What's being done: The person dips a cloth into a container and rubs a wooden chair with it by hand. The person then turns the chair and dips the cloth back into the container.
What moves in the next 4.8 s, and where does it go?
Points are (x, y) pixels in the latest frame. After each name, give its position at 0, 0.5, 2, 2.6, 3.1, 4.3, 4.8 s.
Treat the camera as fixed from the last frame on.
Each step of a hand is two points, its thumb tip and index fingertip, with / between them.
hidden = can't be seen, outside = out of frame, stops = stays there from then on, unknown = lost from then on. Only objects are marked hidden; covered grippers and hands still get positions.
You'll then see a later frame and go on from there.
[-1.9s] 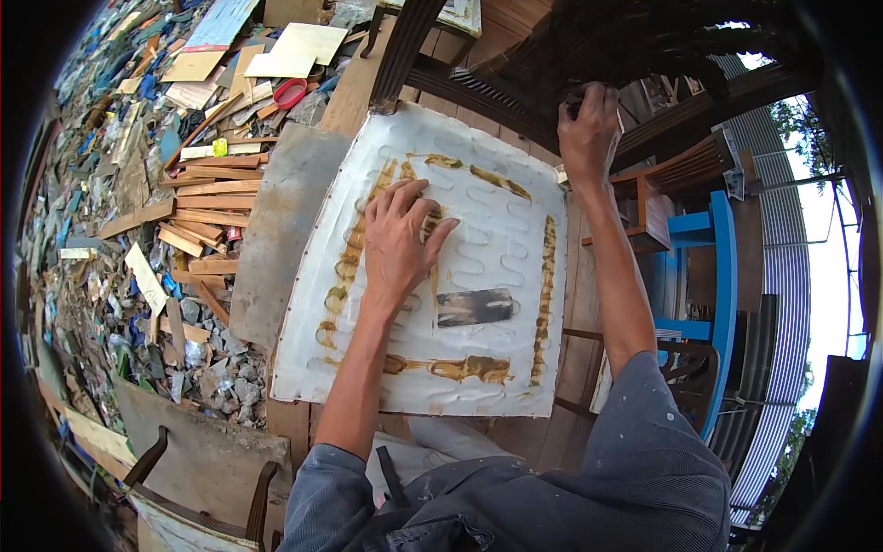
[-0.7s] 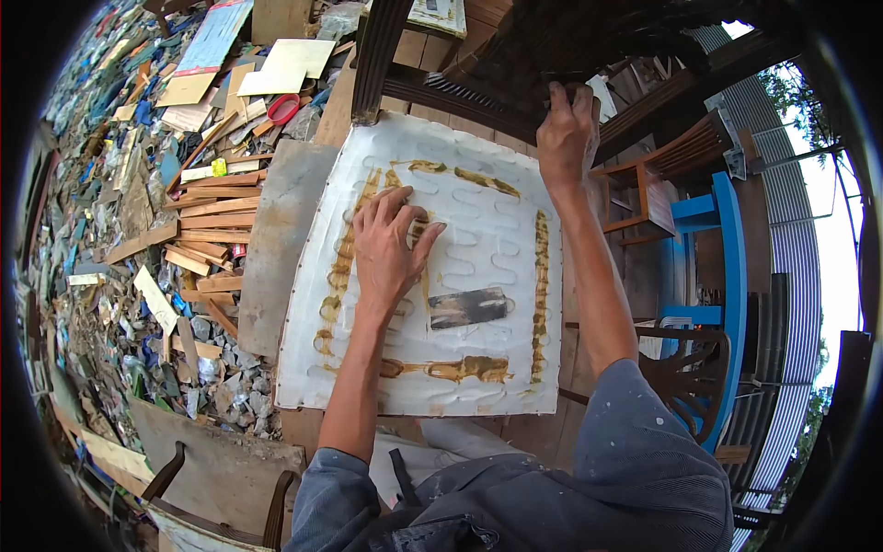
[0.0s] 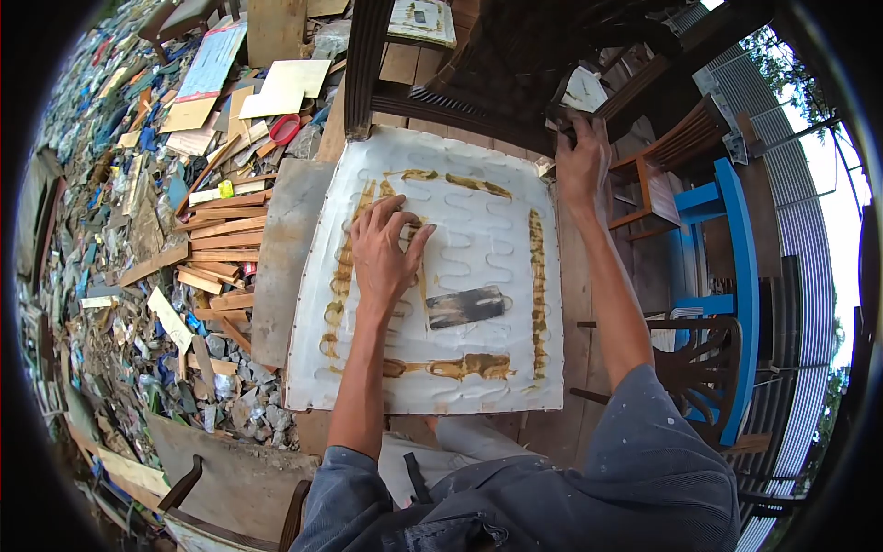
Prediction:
dark stained cloth: (563, 123) (573, 122) (481, 84) (471, 85) (458, 91) (507, 109) (493, 96)
right hand: (564, 133)/(567, 112) (571, 127)/(572, 106) (488, 90)/(473, 67) (484, 89)/(469, 70) (469, 98)/(450, 79) (515, 127)/(492, 108) (493, 109)/(479, 92)

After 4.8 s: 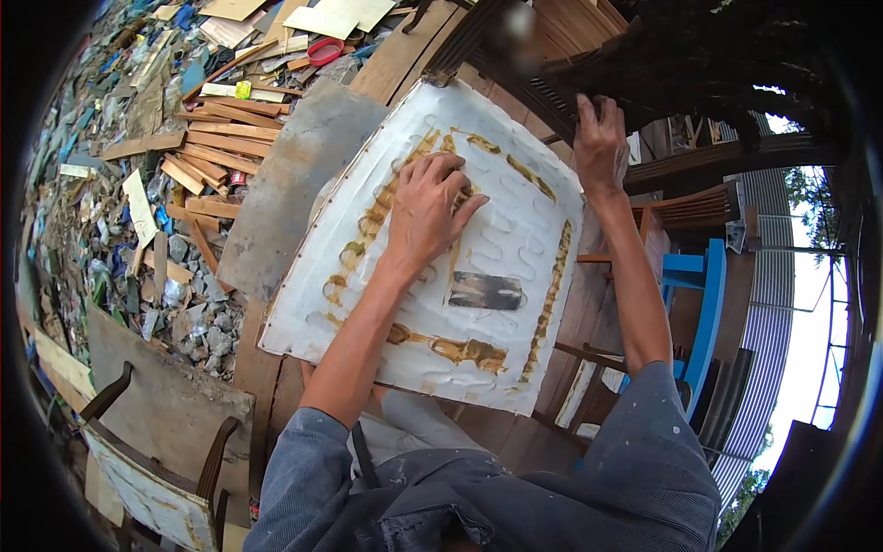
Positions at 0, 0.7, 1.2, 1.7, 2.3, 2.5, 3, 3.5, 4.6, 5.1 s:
dark stained cloth: (593, 106) (575, 89) (606, 144) (606, 144) (606, 135) (604, 134) (583, 113) (583, 106) (605, 173) (610, 177)
left hand: (481, 200)/(462, 187) (483, 200)/(468, 190) (481, 199)/(469, 190) (484, 201)/(473, 191) (485, 209)/(473, 189) (489, 216)/(474, 190) stops
right hand: (586, 117)/(583, 97) (569, 101)/(572, 84) (601, 150)/(605, 131) (599, 145)/(613, 131) (592, 139)/(611, 124) (591, 135)/(610, 123) (569, 117)/(591, 103) (567, 114)/(578, 88) (600, 173)/(612, 165) (606, 168)/(613, 166)

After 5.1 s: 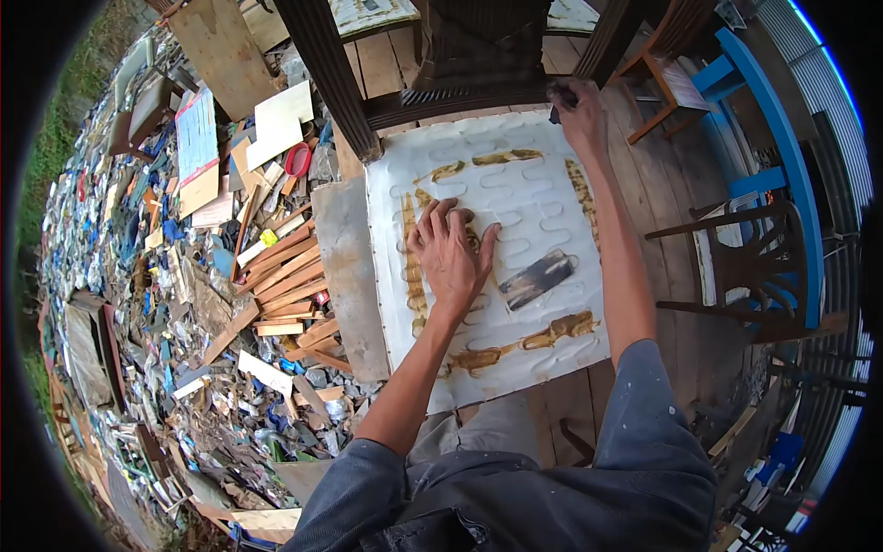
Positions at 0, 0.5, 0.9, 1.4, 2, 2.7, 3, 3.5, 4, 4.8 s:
dark stained cloth: (563, 98) (555, 93) (550, 87) (576, 103) (541, 81) (567, 103) (523, 90) (502, 97) (504, 94) (540, 161)
right hand: (553, 95)/(556, 86) (550, 91)/(552, 79) (551, 88)/(549, 78) (574, 102)/(571, 87) (539, 90)/(544, 76) (559, 104)/(561, 93) (523, 91)/(522, 82) (509, 104)/(492, 90) (509, 103)/(489, 88) (536, 147)/(527, 144)

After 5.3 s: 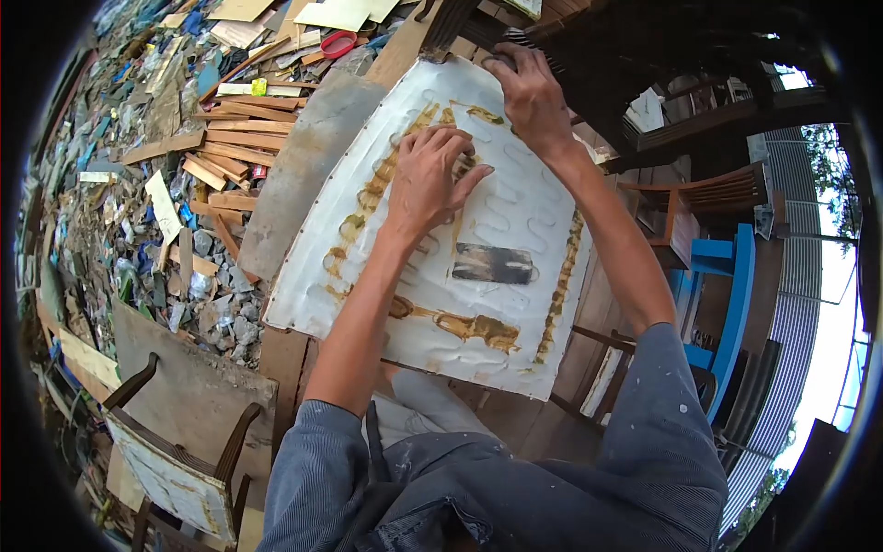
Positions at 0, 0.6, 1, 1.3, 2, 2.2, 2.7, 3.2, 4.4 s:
dark stained cloth: (499, 61) (624, 360) (534, 486) (477, 547) outside outside outside stops
left hand: (488, 171)/(468, 154) (486, 176)/(474, 157) (494, 244)/(489, 194) (465, 334)/(481, 274) (462, 308)/(493, 268) (480, 336)/(504, 298) (492, 342)/(500, 300) (489, 332)/(492, 285) (439, 275)/(409, 211)
right hand: (511, 81)/(498, 64) (635, 363)/(635, 343) (540, 489)/(545, 476) outside/(488, 545) outside outside outside outside outside

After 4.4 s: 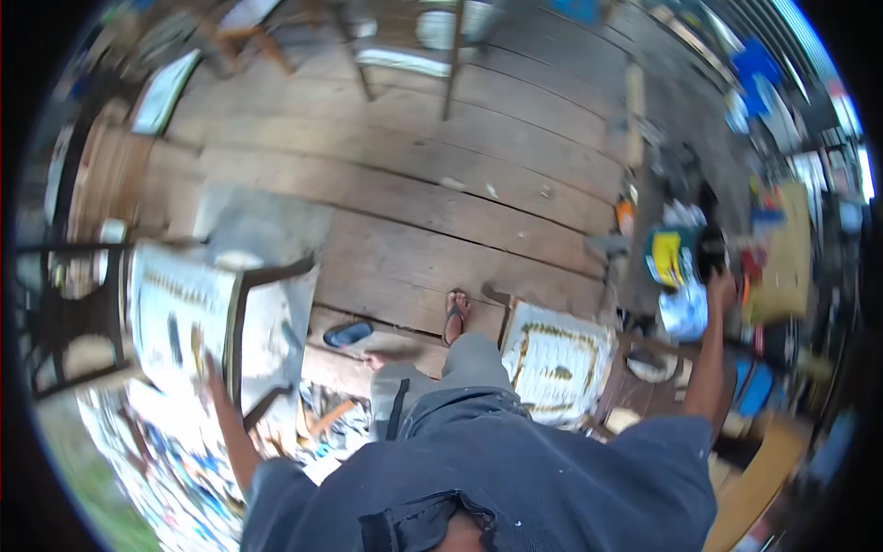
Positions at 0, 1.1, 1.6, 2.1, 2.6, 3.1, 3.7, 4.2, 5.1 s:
dark stained cloth: (716, 265) (132, 302) (113, 335) (108, 278) (106, 276) (109, 332) (112, 323) (115, 360) (116, 272)
left hand: (206, 350)/(185, 371) (167, 372)/(159, 376) stops
right hand: (717, 265)/(725, 265) (131, 307)/(127, 300) (117, 326)/(114, 338) (112, 269)/(109, 284) (112, 269)/(109, 283) (115, 328)/(112, 336) (113, 314)/(113, 330) (117, 350)/(120, 364) (119, 265)/(119, 272)

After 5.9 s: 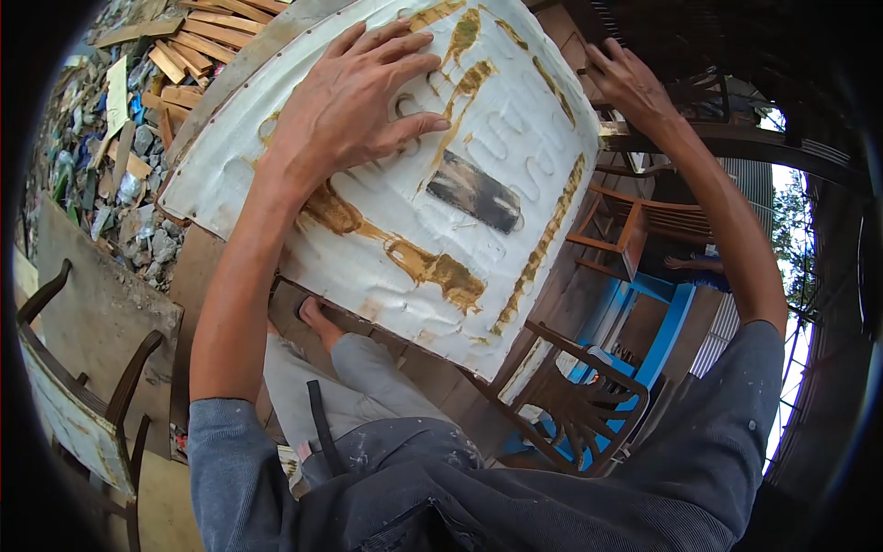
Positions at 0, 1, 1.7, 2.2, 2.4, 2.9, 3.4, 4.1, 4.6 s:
dark stained cloth: (596, 54) hidden (644, 127) outside outside outside outside (614, 195) (616, 198)
right hand: (607, 79)/(594, 63) (595, 14)/outside (644, 150)/(634, 128) outside (566, 14)/(563, 4) (559, 4)/outside (551, 1)/outside (607, 208)/(615, 189) (614, 207)/(618, 192)

